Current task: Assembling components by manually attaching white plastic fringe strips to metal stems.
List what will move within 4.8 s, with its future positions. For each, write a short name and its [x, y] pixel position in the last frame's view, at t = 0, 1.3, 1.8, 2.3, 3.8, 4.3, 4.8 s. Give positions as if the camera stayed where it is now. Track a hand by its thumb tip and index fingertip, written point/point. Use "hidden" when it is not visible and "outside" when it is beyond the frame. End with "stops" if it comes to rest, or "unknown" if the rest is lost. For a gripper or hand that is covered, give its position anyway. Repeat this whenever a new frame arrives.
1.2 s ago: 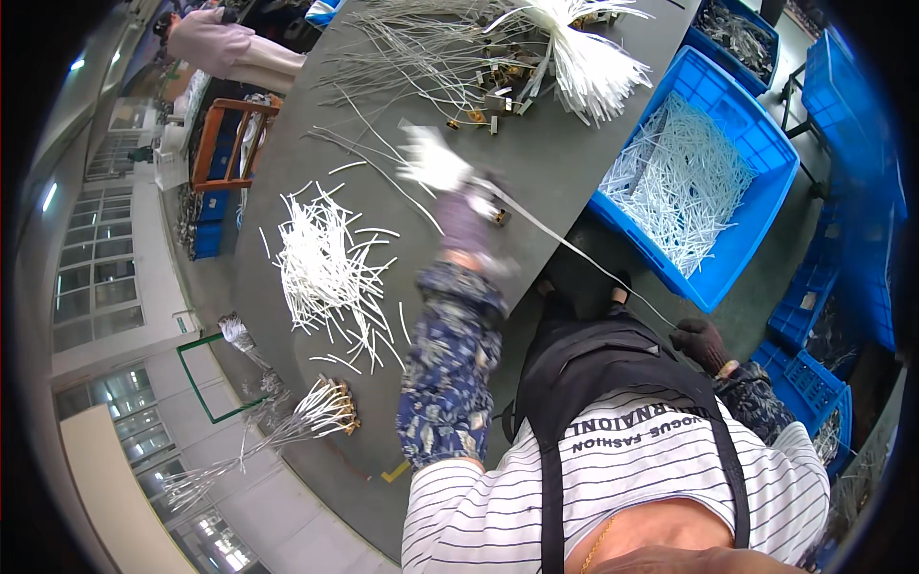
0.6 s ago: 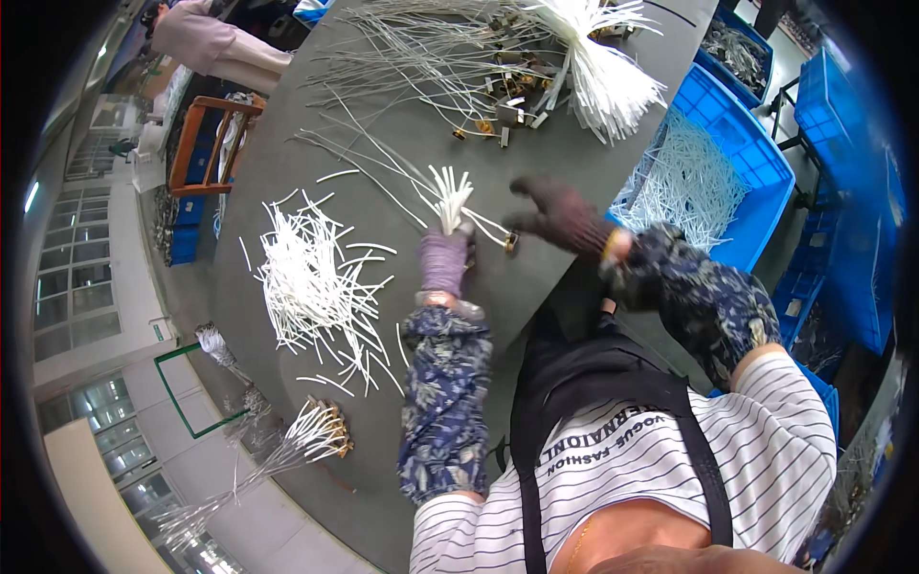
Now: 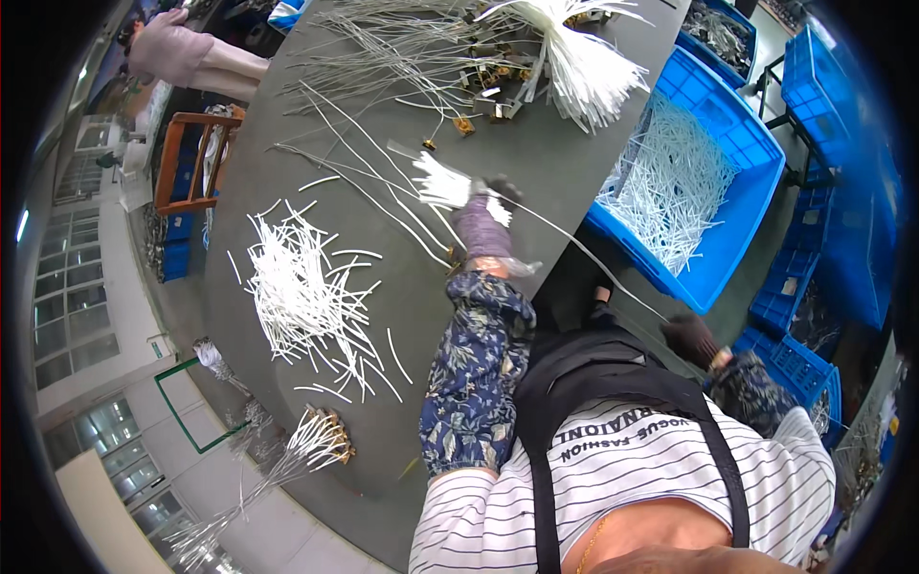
bundle of white plastic strips: [457, 188] [370, 216] [365, 216] [395, 212] [383, 168] [355, 179] [456, 194]
metal stem with brass end: [553, 228] [559, 271] [563, 272] [568, 248] hidden hidden hidden
metal stem with brass end: hidden hidden hidden hidden [599, 254] [597, 270] [564, 228]
left hand: [474, 177]/[485, 176] [384, 198]/[400, 193] [383, 198]/[394, 196] [423, 199]/[454, 199] [403, 148]/[416, 145] [370, 149]/[380, 147] [444, 217]/[458, 215]
right hand: [664, 330]/[670, 336] [680, 357]/[685, 354] [685, 347]/[690, 341] [663, 328]/[670, 324] [682, 348]/[685, 353] [685, 340]/[688, 345] [641, 304]/[642, 307]

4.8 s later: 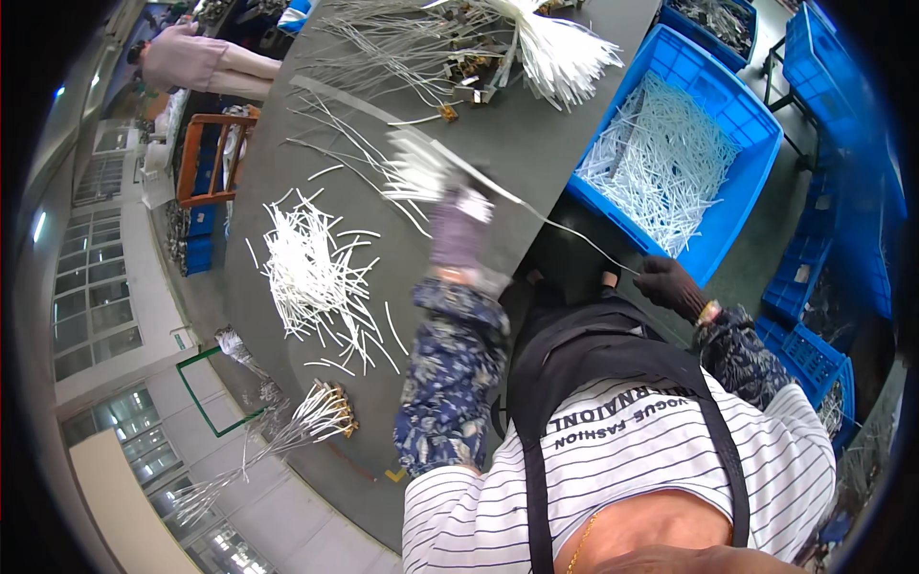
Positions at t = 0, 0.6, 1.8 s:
bundle of white plastic strips: [428, 175] [379, 207] [460, 193]
metal stem with brass end: [495, 188] [349, 172] [349, 172]
left hand: [417, 196]/[432, 194] [405, 209]/[408, 218] [550, 171]/[571, 179]
right hand: [623, 277]/[626, 281] [469, 140]/[482, 107] [618, 175]/[619, 175]

